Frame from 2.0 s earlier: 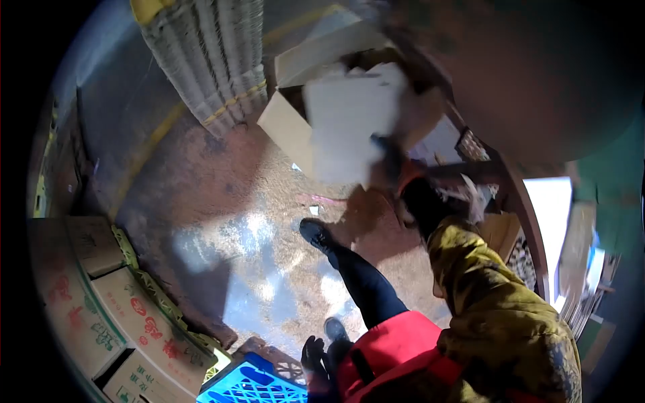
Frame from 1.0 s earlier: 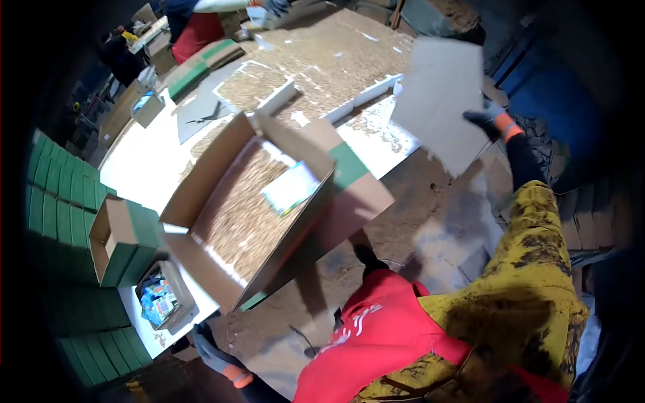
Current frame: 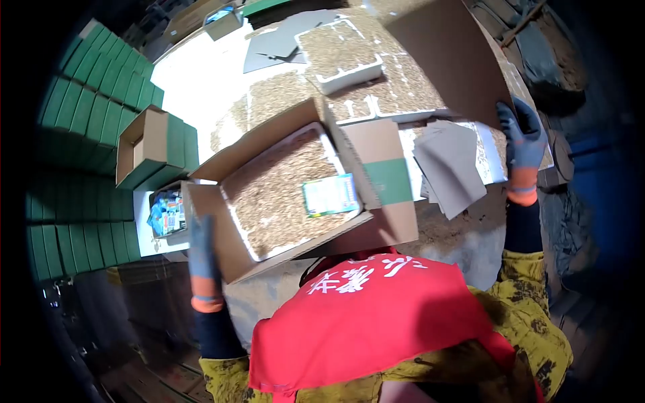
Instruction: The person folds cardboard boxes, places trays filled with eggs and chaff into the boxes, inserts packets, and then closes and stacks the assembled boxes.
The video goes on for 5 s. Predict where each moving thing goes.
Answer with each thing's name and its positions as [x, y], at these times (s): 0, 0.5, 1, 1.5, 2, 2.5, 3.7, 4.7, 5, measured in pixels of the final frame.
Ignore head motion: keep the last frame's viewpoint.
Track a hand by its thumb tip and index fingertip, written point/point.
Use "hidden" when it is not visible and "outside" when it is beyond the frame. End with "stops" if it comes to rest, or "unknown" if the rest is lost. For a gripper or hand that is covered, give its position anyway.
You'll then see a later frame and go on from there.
cardboard liner sheet: [453, 60] [267, 193] [289, 186] [291, 195] hidden hidden hidden hidden hidden
green and brown cardboard box: [277, 191] [272, 191] [290, 185] [292, 181] [199, 79] [177, 109] [172, 113] stops
short stack of green boxes: [154, 149] [154, 149] [154, 149] [154, 149] [153, 151] [209, 160] [207, 143] stops
green and brown cardboard box: [381, 183] [381, 183] [381, 183] [381, 183] [381, 183] [381, 183] [316, 160] [317, 195] [292, 201]
left hand: [210, 236]/[208, 216] [201, 215]/[197, 193] [206, 212]/[220, 199] [249, 201]/[227, 180] [106, 199]/[116, 187] [145, 170]/[161, 156] [196, 196]/[153, 185] [209, 210]/[210, 179] [203, 192]/[183, 186]
right hand: [499, 111]/[504, 98] [313, 219]/[289, 188] [395, 135]/[369, 102] [330, 171]/[334, 138] [210, 81]/[208, 84] [186, 95]/[192, 92] [433, 124]/[425, 110] [389, 259]/[375, 225] [407, 288]/[411, 275]

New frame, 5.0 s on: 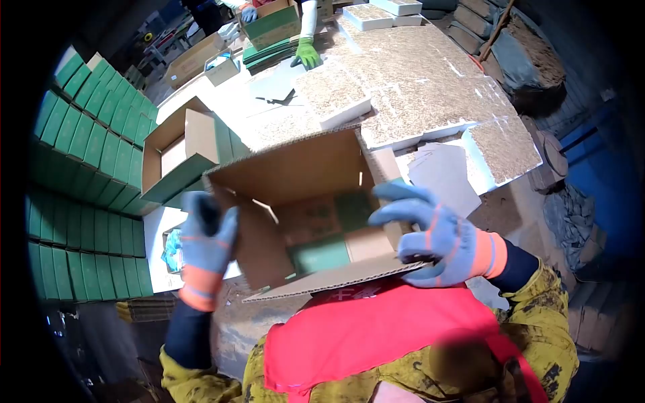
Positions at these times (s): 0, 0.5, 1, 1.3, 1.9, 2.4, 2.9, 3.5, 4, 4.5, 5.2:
green and brown cardboard box: [307, 217] [299, 205] [312, 206] [289, 230] [295, 232] [288, 212] [312, 210] [282, 222] [310, 205] stops
white foam tray of chaff: [333, 94] [333, 94] [333, 94] [333, 94] [349, 94] [418, 114] [392, 106] [306, 188] [319, 203] [315, 213] [315, 213]
small blue packet: hidden hidden hidden hidden hidden hidden hidden hidden hidden [183, 256] [309, 199]
left hand: [231, 211]/[214, 206] [251, 206]/[221, 191] [215, 239]/[188, 220] [212, 233]/[217, 216] [235, 244]/[233, 228] [236, 237]/[235, 225] [243, 215]/[242, 201] [230, 205]/[234, 195] [189, 271]/[186, 259] [184, 256]/[182, 256] [296, 222]/[305, 205]
right hand: [409, 270]/[410, 254] [318, 180]/[294, 135] [370, 139]/[352, 133] [368, 247]/[359, 241] [387, 103]/[387, 94] [441, 139]/[444, 126] [472, 117]/[453, 107] [346, 151]/[343, 128] [347, 180]/[351, 164] [335, 174]/[326, 164] [430, 211]/[445, 178]

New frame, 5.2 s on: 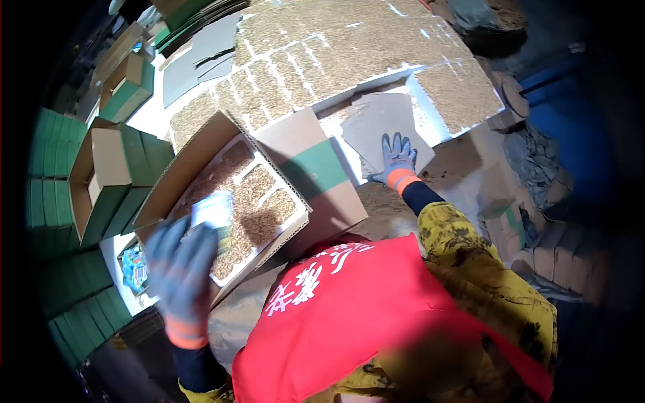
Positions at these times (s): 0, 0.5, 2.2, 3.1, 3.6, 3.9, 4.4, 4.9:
green and brown cardboard box: [224, 201] [228, 207] [87, 159] [80, 182] stops
green and brown cardboard box: [310, 171] [310, 171] [310, 171] [223, 200] [222, 256] [194, 267] [197, 249] [206, 212]
small blue packet: [213, 214] [232, 234] hidden hidden hidden hidden hidden hidden
cardboard liner sheet: [385, 129] [271, 87] [65, 184] [68, 190] stops
left hand: [198, 256]/[199, 236] [176, 270]/[160, 254] [84, 249]/[91, 226] [168, 249]/[152, 245] [151, 303]/[154, 283] [118, 291]/[121, 292] [109, 287]/[160, 272] [173, 264]/[151, 248]
right hand: [374, 176]/[388, 135] [376, 115]/[357, 86] [101, 149]/[104, 127] [299, 135]/[300, 125] [188, 259]/[128, 192] [282, 304]/[251, 297] [247, 300]/[217, 260] [243, 254]/[225, 206]

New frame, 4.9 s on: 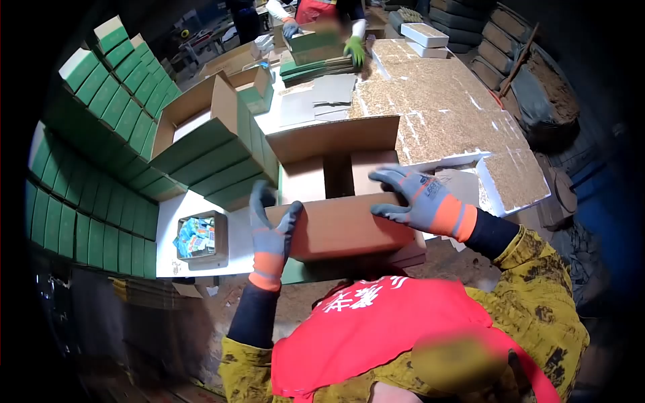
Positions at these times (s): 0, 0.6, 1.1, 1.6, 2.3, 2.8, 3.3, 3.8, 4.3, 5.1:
green and brown cardboard box: [338, 191] [338, 219] [306, 221] [315, 212] [318, 216] [329, 210] [295, 219] [328, 205] stops
white foam tray of chaff: [308, 154] [308, 154] [308, 154] [309, 160] [311, 127] [373, 99] [317, 197] [333, 206] [329, 212] [331, 215]
small blue packet: hidden hidden hidden hidden hidden hidden hidden [185, 239] [180, 241] [310, 191]
left hand: [297, 211]/[280, 195] [289, 195]/[271, 192] [225, 225]/[245, 211] [259, 206]/[249, 192] [259, 208]/[249, 192] [265, 208]/[261, 193] [249, 203]/[257, 190] [192, 240]/[180, 249] [185, 240]/[183, 243] [290, 194]/[301, 175]
right hand: [379, 208]/[377, 177] [403, 158]/[396, 153] [375, 244]/[373, 230] [303, 127]/[312, 122] [322, 101]/[317, 97] [432, 103]/[421, 88] [346, 170]/[351, 154] [356, 193]/[377, 181] [348, 202]/[356, 191] [443, 227]/[460, 205]

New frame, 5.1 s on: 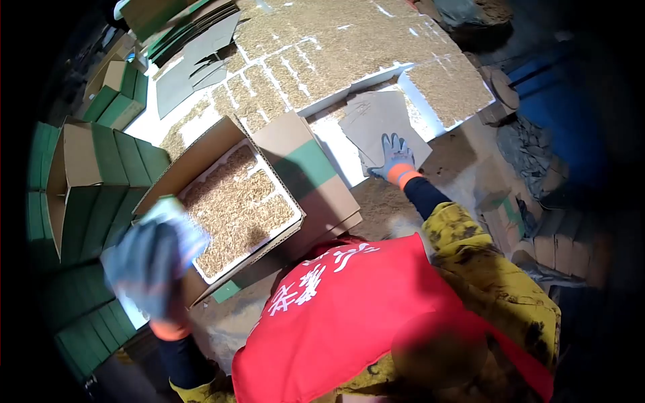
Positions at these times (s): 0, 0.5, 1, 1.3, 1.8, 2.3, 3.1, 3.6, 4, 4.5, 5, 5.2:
green and brown cardboard box: [224, 207] [221, 210] [219, 219] [227, 211] [227, 217] [151, 102] [52, 185] stops
green and brown cardboard box: [307, 171] [307, 171] [307, 171] [307, 171] [307, 171] [307, 171] [307, 171] [199, 217] [197, 303] [161, 329] [191, 263] [183, 260]
small blue packet: [181, 230] [247, 187] hidden hidden hidden hidden hidden hidden hidden hidden hidden hidden
cardboard liner sheet: [383, 126] [355, 83] [217, 218] [223, 215] [227, 221] hidden hidden hidden hidden hidden hidden hidden
left hand: [160, 254]/[154, 230] [165, 249]/[140, 233] [153, 264]/[152, 245] [172, 259]/[181, 241] [201, 245]/[202, 238] [75, 255]/[67, 245] [76, 259]/[74, 257] [149, 269]/[141, 273] [138, 266]/[141, 256] [100, 269]/[102, 275] [137, 243]/[176, 250] [196, 261]/[181, 255]
right hand: [373, 168]/[388, 135] [383, 117]/[378, 97] [235, 251]/[223, 244] [263, 173]/[262, 139] [252, 205]/[259, 166] [219, 92]/[210, 86] [110, 150]/[116, 138] [304, 122]/[305, 111] [238, 113]/[251, 42] [232, 284]/[212, 283] [245, 238]/[213, 205] [222, 224]/[172, 197]

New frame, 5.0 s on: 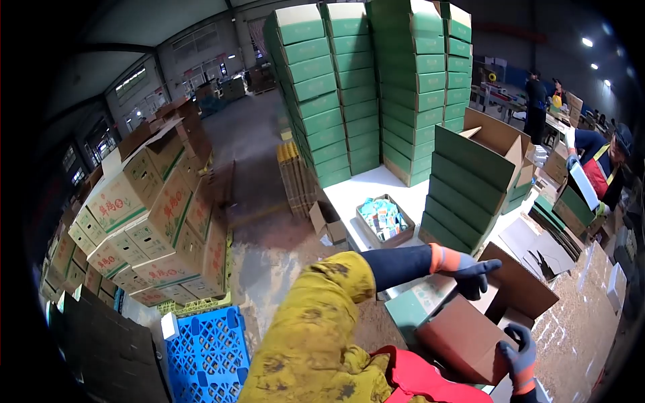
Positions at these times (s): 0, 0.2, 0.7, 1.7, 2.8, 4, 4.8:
green and brown cardboard box: [484, 317] [484, 314] [476, 337] [453, 315] [472, 315] stops
white foam tray of chaff: [530, 303] [530, 303] [530, 303] [516, 314] [555, 290] [461, 324] [461, 324]
small blue packet: hidden hidden hidden hidden hidden [371, 207] [480, 310]
cardboard liner sheet: hidden hidden hidden hidden outside outside [523, 392]
left hand: [496, 279]/[477, 300] [478, 317]/[473, 303] [478, 294]/[465, 286] [453, 271]/[453, 262] [454, 274]/[461, 263] [375, 203]/[376, 203] [457, 288]/[463, 260]
right hand: [496, 349]/[507, 327] [506, 336]/[527, 311] [541, 344]/[540, 338] [531, 290]/[537, 290] [576, 325]/[581, 310] [541, 336]/[544, 330] [510, 402]/[518, 401]

